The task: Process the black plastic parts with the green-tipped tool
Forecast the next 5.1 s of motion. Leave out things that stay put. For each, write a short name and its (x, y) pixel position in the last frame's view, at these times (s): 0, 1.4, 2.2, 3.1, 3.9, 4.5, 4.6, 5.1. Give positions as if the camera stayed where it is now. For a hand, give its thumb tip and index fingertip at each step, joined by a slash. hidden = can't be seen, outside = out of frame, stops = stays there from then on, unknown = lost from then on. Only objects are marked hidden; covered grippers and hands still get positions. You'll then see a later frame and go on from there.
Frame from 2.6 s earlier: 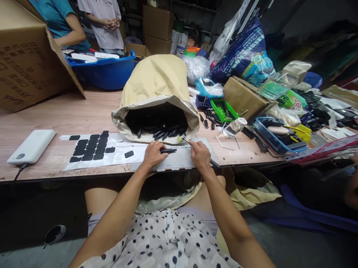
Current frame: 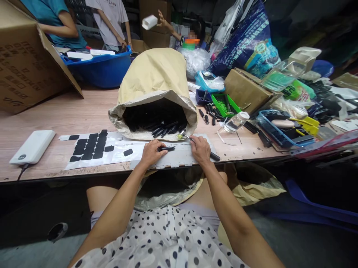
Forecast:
small green-tipped hammer: (196, 144) (181, 157) (196, 148) (196, 148) (195, 148) (195, 147) (195, 147) (189, 149)
black plastic part: hidden hidden hidden hidden (159, 131) (165, 144) (166, 150) (165, 149)
left hand: (165, 150)/(166, 148) (166, 150)/(167, 148) (165, 147)/(166, 148) (170, 181)/(170, 183) (159, 132)/(160, 131) (163, 144)/(163, 143) (166, 151)/(165, 149) (166, 151)/(166, 148)
right hand: (191, 141)/(188, 137) (181, 157)/(175, 149) (193, 146)/(191, 142) (192, 146)/(190, 142) (192, 146)/(190, 143) (192, 146)/(190, 143) (192, 146)/(190, 142) (188, 149)/(183, 145)

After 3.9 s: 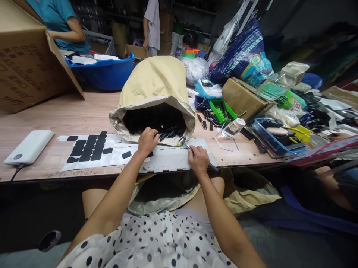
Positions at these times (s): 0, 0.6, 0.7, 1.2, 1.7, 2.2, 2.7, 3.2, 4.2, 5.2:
small green-tipped hammer: (194, 152) (193, 152) (194, 152) (187, 153) (176, 161) (185, 157) (195, 152) stops
black plastic part: (158, 134) (164, 148) (165, 154) (164, 152) (164, 151) (165, 152) (164, 151) (170, 159) hidden hidden
left hand: (158, 135)/(160, 135) (162, 148)/(162, 147) (164, 154)/(164, 153) (164, 154)/(164, 152) (164, 155)/(164, 153) (164, 154)/(164, 152) (164, 154)/(164, 152) (170, 160)/(172, 161) (159, 180)/(159, 180) (160, 143)/(160, 142)
right hand: (190, 150)/(188, 147) (190, 150)/(188, 147) (190, 150)/(188, 147) (186, 153)/(182, 149) (176, 160)/(170, 153) (184, 156)/(179, 149) (192, 149)/(189, 146) stops

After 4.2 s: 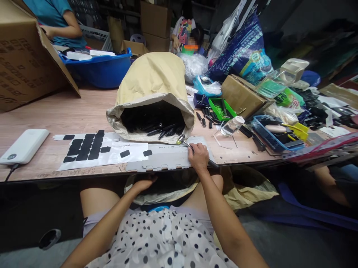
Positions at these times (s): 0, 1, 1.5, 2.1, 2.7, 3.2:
small green-tipped hammer: (194, 150) (193, 150) (193, 149) (177, 158) (195, 150) (196, 150)
black plastic part: hidden (163, 141) (162, 149) (162, 150) (163, 151) (168, 155)
left hand: (158, 178)/(158, 179) (159, 141)/(159, 141) (163, 151)/(162, 149) (164, 152)/(162, 151) (164, 153)/(163, 150) (168, 157)/(170, 157)
right hand: (190, 148)/(188, 145) (189, 147)/(187, 145) (190, 147)/(187, 145) (176, 158)/(170, 150) (192, 148)/(188, 144) (192, 147)/(189, 144)

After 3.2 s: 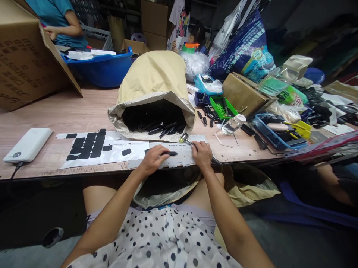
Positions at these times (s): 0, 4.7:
cream woven sack: (166, 188) (158, 176)
left hand: (169, 155)/(171, 155) (133, 174)/(135, 173)

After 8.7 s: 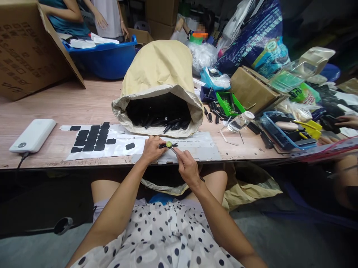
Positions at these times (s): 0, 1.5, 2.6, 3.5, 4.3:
small green-tipped hammer: (179, 154) (197, 145) (196, 146) (194, 145) (185, 154)
left hand: (167, 148)/(169, 145) (166, 179)/(168, 171) (150, 124)/(149, 120) (169, 148)/(169, 146) (170, 148)/(170, 147)
right hand: (179, 155)/(172, 147) (192, 142)/(190, 139) (192, 142)/(189, 139) (191, 144)/(187, 141) (185, 152)/(179, 145)

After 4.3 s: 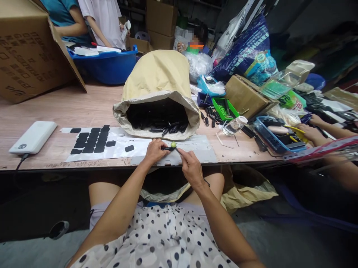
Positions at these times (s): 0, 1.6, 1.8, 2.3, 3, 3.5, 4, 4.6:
small green-tipped hammer: (183, 156) (197, 147) (196, 147) (196, 147) (198, 146) (182, 151) (183, 152) (202, 148)
right hand: (183, 155)/(177, 147) (193, 144)/(191, 142) (193, 145)/(191, 142) (193, 145)/(190, 142) (194, 144)/(192, 142) (182, 150)/(176, 143) (183, 152)/(176, 145) (198, 144)/(194, 141)

